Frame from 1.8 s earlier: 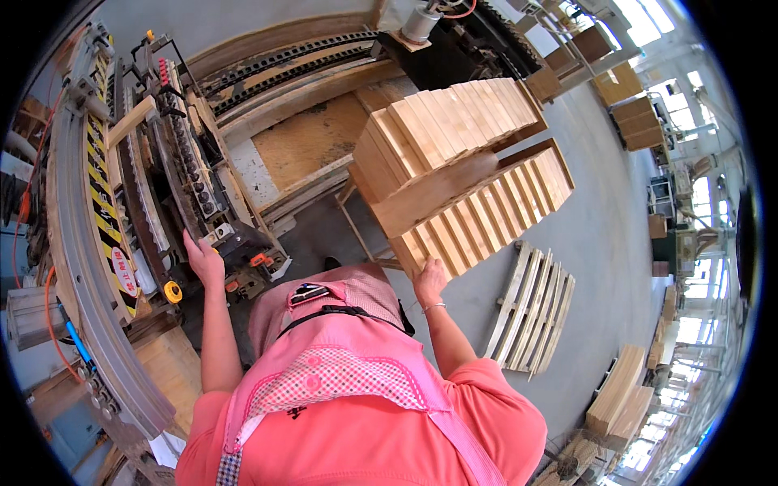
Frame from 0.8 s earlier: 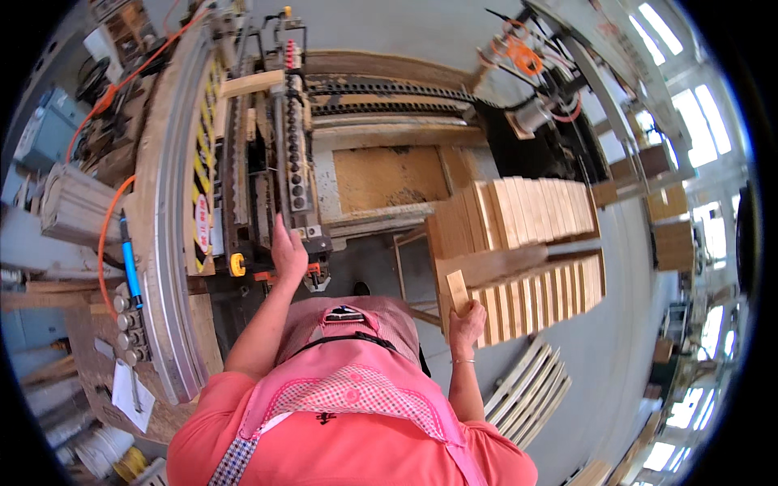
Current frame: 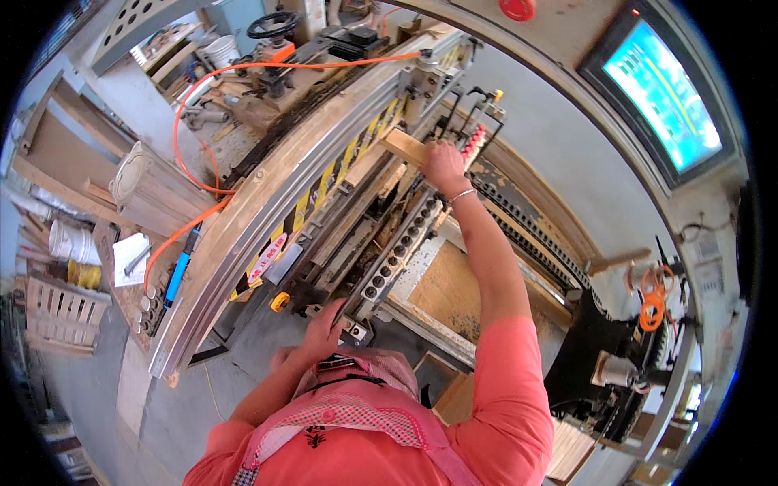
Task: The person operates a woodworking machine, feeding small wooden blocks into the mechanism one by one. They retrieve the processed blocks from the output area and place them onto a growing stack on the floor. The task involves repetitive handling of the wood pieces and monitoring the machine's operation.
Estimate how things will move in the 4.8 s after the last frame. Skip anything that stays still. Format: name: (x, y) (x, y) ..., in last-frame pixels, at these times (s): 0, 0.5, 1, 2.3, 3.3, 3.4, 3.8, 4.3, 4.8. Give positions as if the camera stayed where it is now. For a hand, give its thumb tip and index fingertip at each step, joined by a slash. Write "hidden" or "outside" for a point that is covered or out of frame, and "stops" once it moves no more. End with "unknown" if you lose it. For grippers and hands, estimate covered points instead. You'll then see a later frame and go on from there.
small wooden block: (406, 152) (421, 154) (370, 275) (363, 293) (358, 296) stops
small wooden block: (410, 146) (424, 148) (381, 250) (411, 150) (405, 149) stops
left hand: (341, 322)/(343, 299) (351, 321)/(347, 292) (381, 287)/(377, 265) (375, 306)/(371, 286) (368, 310)/(363, 286) (367, 309)/(363, 285) (367, 310)/(363, 285) (367, 312)/(363, 287) (369, 317)/(365, 289)
right hand: (425, 165)/(432, 151) (441, 171)/(448, 159) (406, 280)/(414, 261) (423, 169)/(434, 158) (416, 169)/(427, 160) (416, 169)/(427, 160) (411, 167)/(424, 160) stops

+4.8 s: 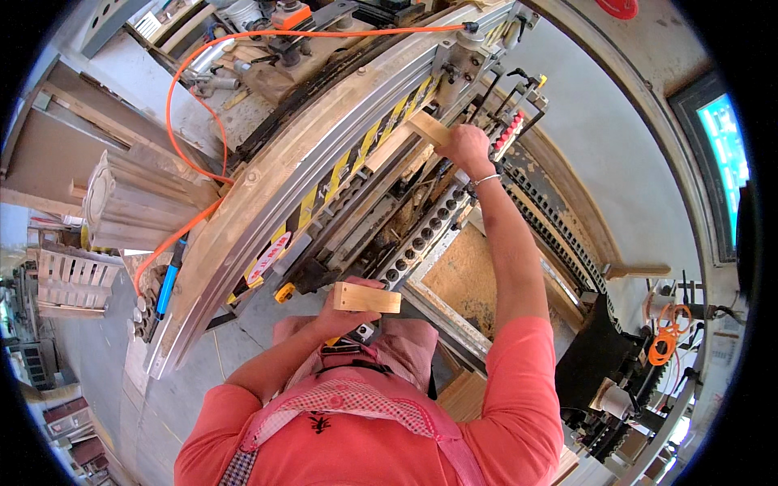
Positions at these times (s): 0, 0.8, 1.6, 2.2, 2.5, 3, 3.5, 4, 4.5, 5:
small wooden block: (367, 299) (374, 309) (373, 309) (370, 311) (353, 324) (216, 350) (192, 309) (199, 296) (196, 300) (172, 303)
small wooden block: (432, 130) (433, 130) (433, 130) (433, 132) (437, 132) (463, 150) hidden hidden hidden (442, 137)
left hand: (377, 317)/(376, 287) (383, 329)/(387, 298) (383, 330)/(388, 300) (386, 332)/(388, 282) (383, 332)/(387, 299) (227, 348)/(232, 340) (190, 310)/(191, 306) (199, 294)/(201, 292) (195, 301)/(194, 297) (267, 340)/(270, 335)
right hand: (437, 150)/(456, 143) (436, 152)/(456, 143) (438, 148)/(456, 144) (439, 149)/(457, 145) (440, 149)/(457, 141) (453, 182)/(467, 166) (461, 283)/(473, 272) (461, 324)/(470, 316) (455, 284)/(463, 275) (445, 163)/(463, 142)

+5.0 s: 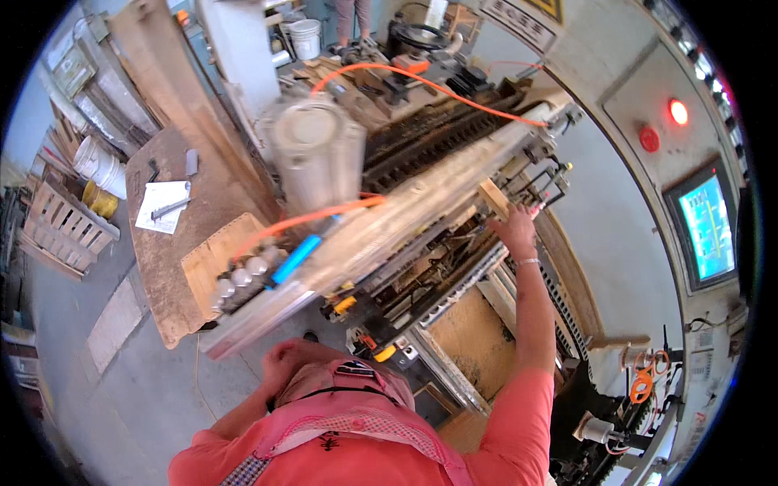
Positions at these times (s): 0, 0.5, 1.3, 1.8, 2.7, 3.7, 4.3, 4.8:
left hand: (291, 352)/(295, 348) (416, 332)/(416, 309) (408, 335)/(405, 312) (410, 335)/(407, 311) (410, 335)/(406, 312) (411, 324)/(435, 307) (405, 309)/(431, 294) (405, 308)/(429, 292)
right hand: (494, 221)/(510, 206) (492, 212)/(504, 207) (493, 210)/(506, 205) (493, 209)/(505, 205) (496, 210)/(505, 206) (446, 403)/(459, 400) (400, 484)/outside outside

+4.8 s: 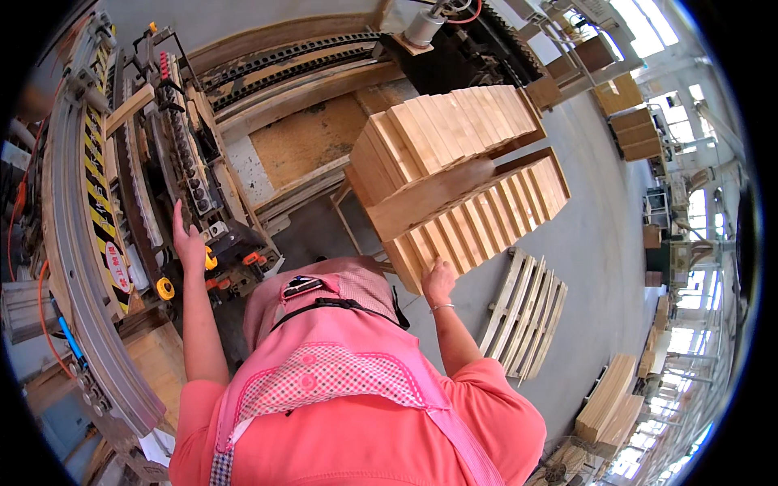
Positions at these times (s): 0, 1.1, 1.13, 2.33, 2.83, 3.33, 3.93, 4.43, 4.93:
small wooden block: (128, 109) (128, 109) (128, 109) (132, 111) (170, 187) (184, 214) stops
small wooden block: (427, 252) (316, 155) (298, 148) (131, 106) (158, 156) (131, 118) (127, 119) stops
left hand: (192, 229)/(180, 202) (210, 219)/(195, 193) (210, 219)/(195, 193) (195, 218)/(173, 212) (187, 180)/(177, 177) (203, 210)/(188, 206) (201, 212)/(184, 209) stops
right hand: (426, 270)/(437, 262) (328, 177)/(328, 151) (314, 168)/(312, 142) (152, 100)/(150, 90) (185, 147)/(177, 140) (148, 117)/(149, 101) (141, 120)/(146, 104) (144, 118)/(146, 103) (137, 124)/(141, 109)

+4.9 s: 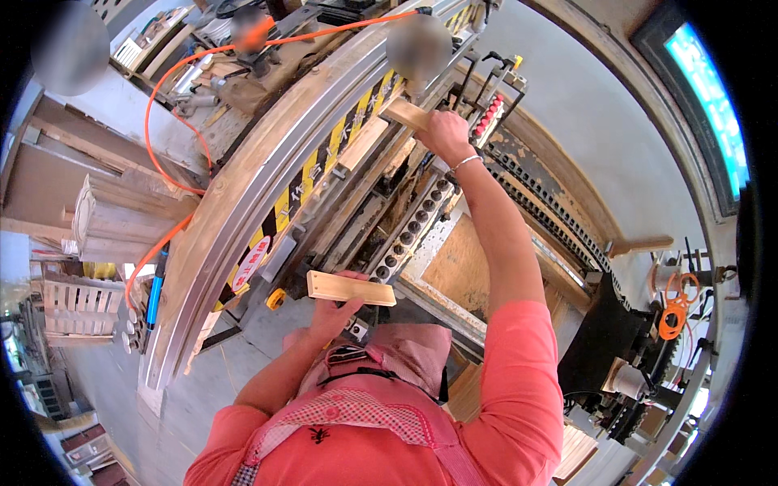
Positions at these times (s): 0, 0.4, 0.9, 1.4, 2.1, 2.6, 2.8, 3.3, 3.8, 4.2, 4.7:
small wooden block: (351, 289) (352, 289) (351, 289) (324, 316) (229, 345) (198, 313) (206, 304) (205, 310) (212, 306) (207, 311) hidden
small wooden block: (410, 115) (415, 117) (418, 118) (420, 118) (439, 110) (479, 199) (479, 199) (479, 199) (479, 199) (479, 199) (431, 124)
left hand: (363, 300)/(358, 276) (365, 299)/(361, 277) (368, 299)/(364, 278) (324, 319)/(328, 300) (226, 347)/(221, 340) (193, 315)/(192, 312) (201, 304)/(201, 301) (201, 313)/(202, 313) (210, 311)/(206, 308) (202, 318)/(202, 315) (303, 340)/(301, 323)
right hand: (418, 136)/(435, 127) (425, 138)/(438, 128) (425, 135)/(439, 129) (428, 134)/(442, 127) (440, 127)/(455, 109) (483, 218)/(491, 206) (513, 265)/(518, 255) (494, 285)/(501, 280) (505, 305)/(514, 299) (502, 270)/(514, 266) (445, 141)/(452, 122)

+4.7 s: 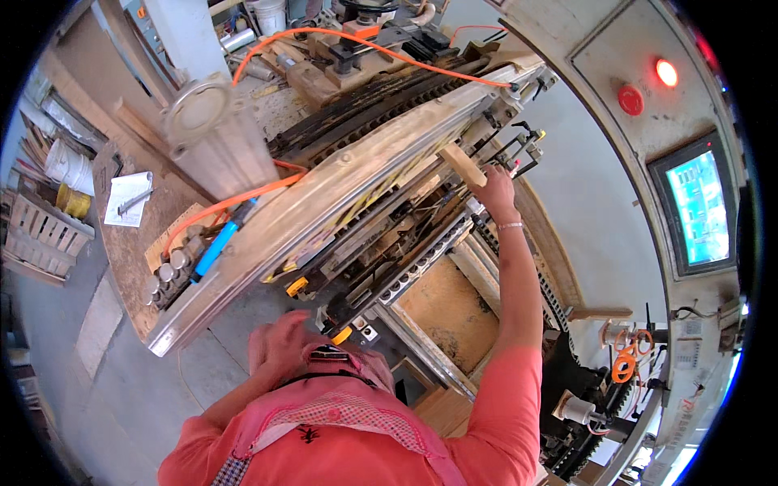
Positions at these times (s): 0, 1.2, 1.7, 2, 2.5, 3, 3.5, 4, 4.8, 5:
small wooden block: (463, 166) (447, 162) (447, 161) (446, 161) (447, 161) (446, 161) (449, 160) (450, 160) (468, 181) (468, 181)
left hand: (306, 334)/(308, 316) (360, 325)/(359, 299) (360, 325)/(360, 300) (360, 324)/(361, 299) (360, 326)/(360, 298) (361, 326)/(360, 300) (361, 325)/(361, 298) (361, 322)/(362, 296) (365, 311)/(372, 286) (360, 311)/(374, 288)
right hand: (475, 185)/(485, 171) (458, 185)/(470, 178) (457, 185)/(469, 179) (456, 183)/(468, 178) (456, 184)/(467, 178) (454, 182)/(466, 177) (456, 182)/(467, 176) (453, 180)/(468, 174) (432, 406)/(438, 403) (425, 459)/(431, 457)

